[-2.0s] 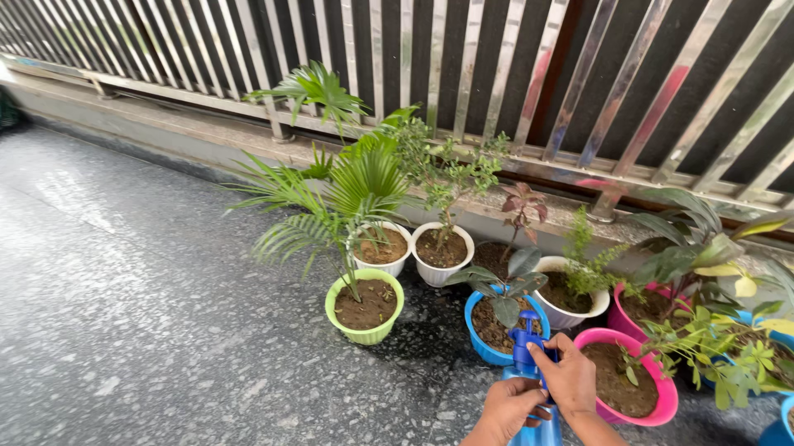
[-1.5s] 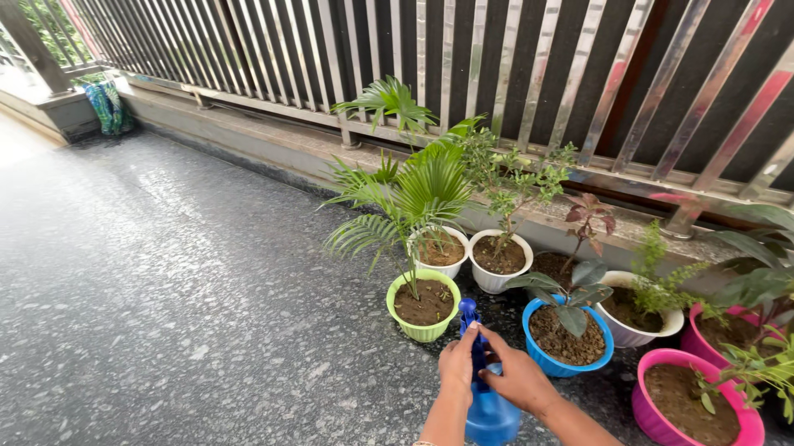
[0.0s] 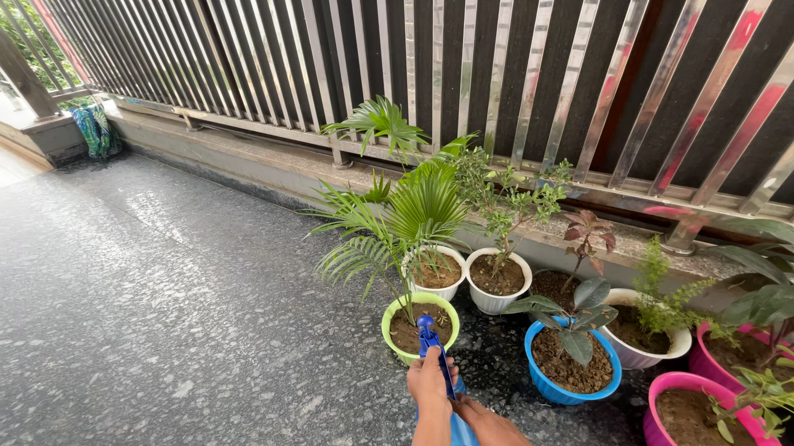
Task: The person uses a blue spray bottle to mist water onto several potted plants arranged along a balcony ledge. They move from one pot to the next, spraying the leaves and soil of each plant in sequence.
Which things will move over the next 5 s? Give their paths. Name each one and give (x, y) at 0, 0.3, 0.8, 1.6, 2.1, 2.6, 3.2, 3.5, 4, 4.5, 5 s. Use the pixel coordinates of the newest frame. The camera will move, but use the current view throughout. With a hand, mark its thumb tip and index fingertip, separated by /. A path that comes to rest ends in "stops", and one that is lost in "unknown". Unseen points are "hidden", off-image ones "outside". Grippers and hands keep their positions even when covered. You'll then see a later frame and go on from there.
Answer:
blue spray bottle: (448, 390) (447, 389) (445, 385) (444, 383) (446, 385) (451, 389) (539, 417) (578, 442) outside outside outside
left hand: (435, 346)/(436, 355) (434, 343)/(439, 357) (432, 344)/(432, 352) (436, 349)/(434, 356) (436, 347)/(439, 360) (440, 346)/(442, 360) (549, 376)/(542, 398) (582, 395)/(576, 412) (604, 398)/(599, 410) (604, 393)/(601, 402) (665, 414)/(658, 427)
right hand: (458, 434)/(453, 396) (460, 431)/(455, 399) (451, 430)/(447, 393) (450, 426)/(442, 393) (447, 426)/(441, 394) (457, 434)/(452, 398) outside/(519, 440) outside outside outside outside

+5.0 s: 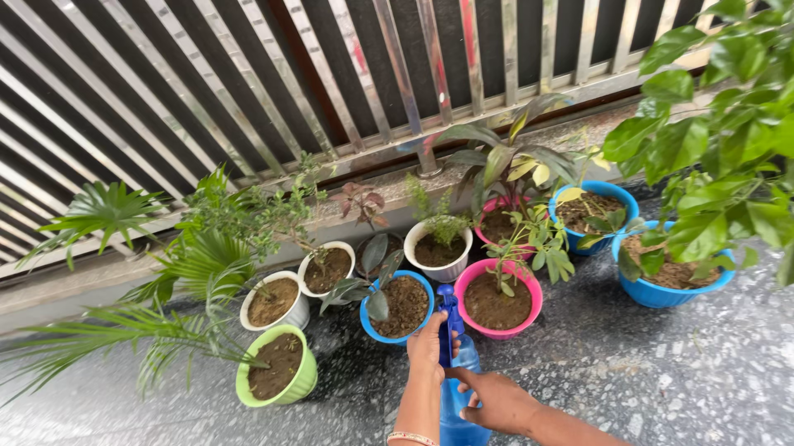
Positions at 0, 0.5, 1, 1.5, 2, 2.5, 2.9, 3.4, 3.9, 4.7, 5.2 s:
blue spray bottle: (457, 365) (488, 354) (487, 359) (484, 358) (485, 358) (485, 361) (484, 357) (480, 359) (488, 367) (478, 363) (445, 315)
left hand: (444, 314)/(448, 325) (479, 307)/(483, 322) (481, 317)/(483, 328) (478, 320)/(478, 331) (476, 316)/(479, 332) (473, 314)/(479, 330) (475, 319)/(477, 333) (476, 320)/(478, 333) (486, 325)/(489, 338) (471, 313)/(477, 332) (431, 257)/(441, 267)
right hand: (464, 417)/(446, 372) (496, 412)/(476, 365) (505, 421)/(478, 374) (506, 410)/(480, 373) (508, 410)/(482, 371) (514, 409)/(483, 375) (511, 406)/(485, 374) (500, 411)/(485, 379) (509, 410)/(489, 383) (506, 405)/(478, 377) (463, 338)/(436, 296)

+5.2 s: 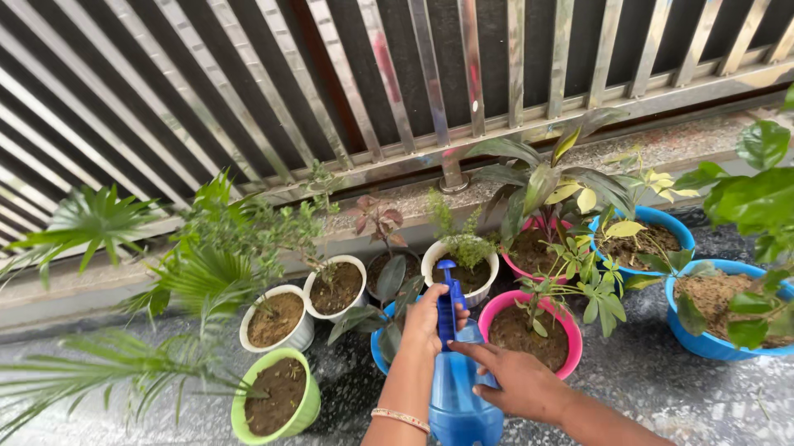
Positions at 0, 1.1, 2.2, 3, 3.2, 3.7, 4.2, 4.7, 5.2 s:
blue spray bottle: (458, 359) (451, 324) (464, 360) (527, 397) (539, 396) (533, 392) (536, 385) stops
left hand: (443, 285)/(454, 296) (435, 269)/(446, 285) (447, 294)/(459, 312) (513, 355)/(530, 364) (529, 369)/(536, 371) (545, 407)/(541, 383) (551, 405)/(547, 376) (549, 409)/(540, 369) (554, 410)/(537, 373)
right hand: (479, 395)/(448, 341) (475, 353)/(457, 305) (496, 378)/(479, 330) (532, 356)/(527, 385) (533, 361)/(524, 387) (533, 363)/(527, 380) (538, 360)/(533, 372) (531, 363)/(533, 375) (536, 358)/(532, 376)

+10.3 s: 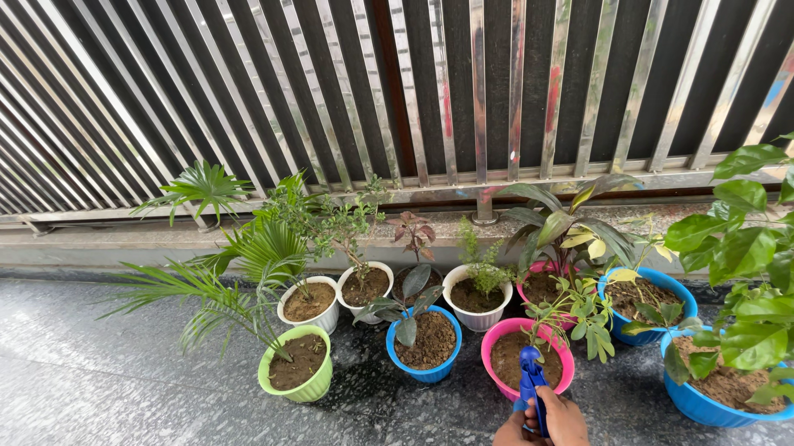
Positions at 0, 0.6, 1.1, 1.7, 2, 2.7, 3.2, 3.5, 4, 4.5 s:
blue spray bottle: (535, 400) (535, 400) (534, 398) (536, 399) (536, 399) (538, 401) (542, 401) (533, 400) (475, 390) (453, 386)
left hand: (545, 426)/(536, 401) (545, 427)/(536, 402) (546, 427)/(537, 402) (547, 428)/(538, 401) (547, 429)/(538, 402) (545, 431)/(535, 403) (547, 434)/(538, 403) (544, 433)/(534, 402) (485, 409)/(472, 388) (465, 410)/(444, 380)
right hand: (539, 385)/(531, 403) (539, 380)/(534, 405) (539, 383)/(532, 403) (539, 385)/(532, 403) (541, 385)/(535, 403) (543, 386)/(535, 405) (547, 384)/(539, 401) (538, 382)/(532, 402) (466, 349)/(464, 377) (450, 351)/(447, 373)

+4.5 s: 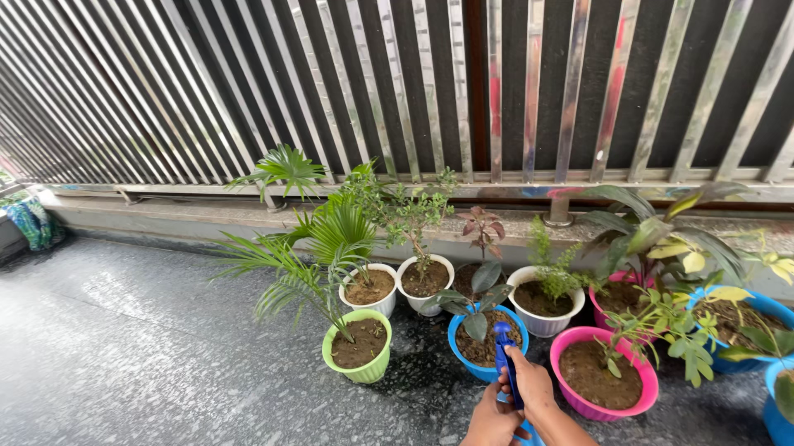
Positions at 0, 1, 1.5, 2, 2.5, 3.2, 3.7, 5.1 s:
left hand: (523, 413)/(500, 380) (518, 398)/(496, 387) (521, 404)/(499, 390) (521, 404)/(498, 392) (523, 404)/(498, 391) (527, 424)/(494, 387) stops

